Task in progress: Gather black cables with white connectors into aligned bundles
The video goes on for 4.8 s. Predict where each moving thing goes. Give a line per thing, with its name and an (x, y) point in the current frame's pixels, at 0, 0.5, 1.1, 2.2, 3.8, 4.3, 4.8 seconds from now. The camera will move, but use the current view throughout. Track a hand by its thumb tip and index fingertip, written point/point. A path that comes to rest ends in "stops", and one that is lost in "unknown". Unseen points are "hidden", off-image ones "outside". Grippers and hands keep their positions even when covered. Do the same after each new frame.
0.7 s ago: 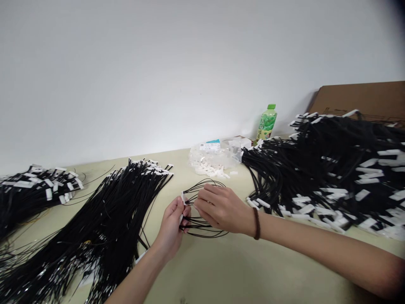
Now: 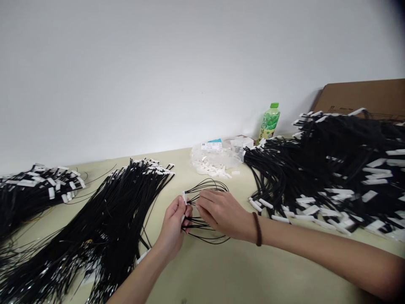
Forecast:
black cable harness with white connectors: (201, 225) (202, 224) (205, 226) (260, 176) hidden hidden hidden
left hand: (187, 196)/(187, 207) (188, 197)/(188, 210) (192, 200)/(191, 213) (200, 205)/(192, 195) (115, 202)/(113, 193) (125, 191)/(119, 186) (132, 174)/(127, 175)
right hand: (198, 208)/(202, 211) (198, 208)/(202, 211) (199, 211)/(202, 214) outside/(399, 94) unknown

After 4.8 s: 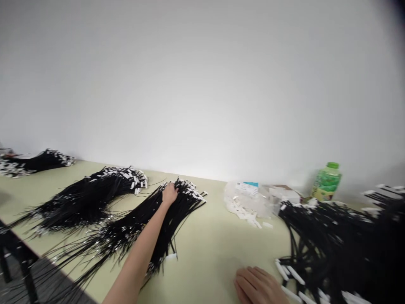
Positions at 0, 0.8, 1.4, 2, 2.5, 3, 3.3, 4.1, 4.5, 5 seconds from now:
black cable bundle with white end: hidden (163, 188) (154, 205) (158, 199) (171, 165) (186, 145) (195, 239) (239, 240) (242, 242) (245, 248)
left hand: (178, 188)/(175, 187) (172, 178)/(170, 184) (168, 191)/(166, 191) (172, 194)/(166, 191) (175, 167)/(172, 168) (215, 84)/(203, 91) (211, 158)/(210, 166) (240, 210)/(238, 210) (236, 210)/(239, 215) (238, 212)/(238, 216)

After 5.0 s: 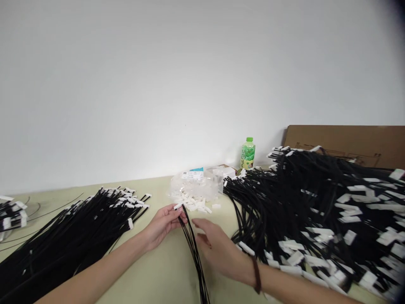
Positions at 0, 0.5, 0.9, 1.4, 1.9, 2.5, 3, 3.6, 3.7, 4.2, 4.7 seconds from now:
black cable bundle with white end: (196, 255) (188, 261) (177, 261) (170, 263) (175, 262) (180, 265) (181, 281) (181, 281) (181, 281) stops
white plastic connector housing: hidden hidden (196, 211) (190, 214) (189, 215) (188, 217) (187, 213) (186, 214) (186, 216) stops
left hand: (183, 210)/(185, 215) (180, 211)/(182, 207) (179, 208)/(182, 209) (179, 207)/(189, 211) (184, 218)/(192, 215) (184, 219)/(187, 221) (185, 222)/(188, 223) (185, 218)/(188, 223) (185, 218)/(188, 224) (184, 219)/(186, 223) (186, 221)/(183, 228)
right hand: (198, 241)/(188, 224) (206, 213)/(203, 215) (200, 216)/(199, 215) (188, 217)/(184, 217) (191, 218)/(186, 216) (192, 220)/(186, 218) (187, 220)/(184, 212) (190, 215)/(189, 218) (191, 216)/(189, 220) (187, 224)/(189, 225) (187, 232)/(189, 233)

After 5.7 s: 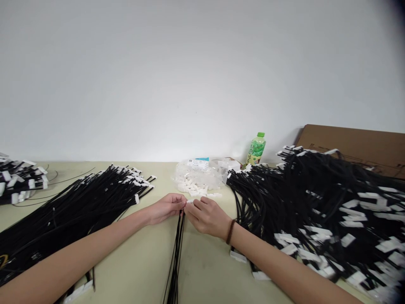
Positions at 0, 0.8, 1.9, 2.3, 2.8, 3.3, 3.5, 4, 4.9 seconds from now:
black cable bundle with white end: (177, 255) (186, 249) (185, 245) (185, 245) (185, 246) (184, 245) (182, 246) (181, 246) (179, 247)
white plastic connector housing: (189, 201) (186, 195) (184, 193) (184, 191) (185, 192) (186, 192) stops
left hand: (188, 203)/(184, 208) (186, 197)/(184, 202) (186, 195)/(185, 200) (185, 195)/(183, 200) (186, 196)/(183, 201) stops
right hand: (188, 213)/(191, 214) (198, 182)/(196, 183) (202, 191)/(204, 194) (199, 195)/(204, 199) (196, 195)/(200, 199) (196, 198)/(196, 200) (196, 198)/(195, 200) (196, 198)/(193, 199) (187, 212)/(185, 207)

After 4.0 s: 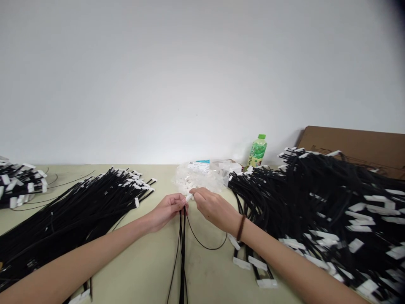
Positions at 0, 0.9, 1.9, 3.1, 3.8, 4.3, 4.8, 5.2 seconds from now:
white plastic connector housing: (189, 197) (188, 197) (187, 199) (187, 194) (186, 194) (185, 193) (181, 190) (181, 191)
left hand: (188, 201)/(185, 206) (188, 201)/(185, 205) (188, 199)/(186, 204) (187, 197)/(185, 203) (187, 196)/(186, 202) (186, 196)/(185, 202) (182, 193)/(182, 199) (183, 193)/(182, 199)
right hand: (197, 201)/(194, 202) (188, 216)/(186, 210) (193, 200)/(188, 201) (186, 221)/(187, 223) (192, 200)/(188, 200) (236, 156)/(235, 156) (201, 193)/(206, 200) (201, 194)/(206, 201)

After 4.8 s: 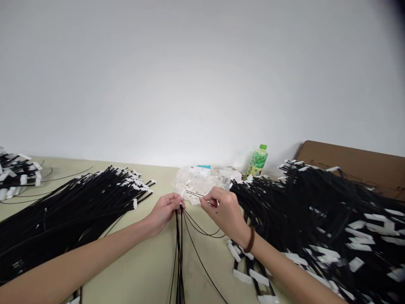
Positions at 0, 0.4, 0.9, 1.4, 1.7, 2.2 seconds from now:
right hand: (205, 199)/(209, 207) (204, 200)/(209, 208) (204, 199)/(209, 208) (202, 203)/(206, 211) (200, 205)/(205, 212) (199, 202)/(201, 206)

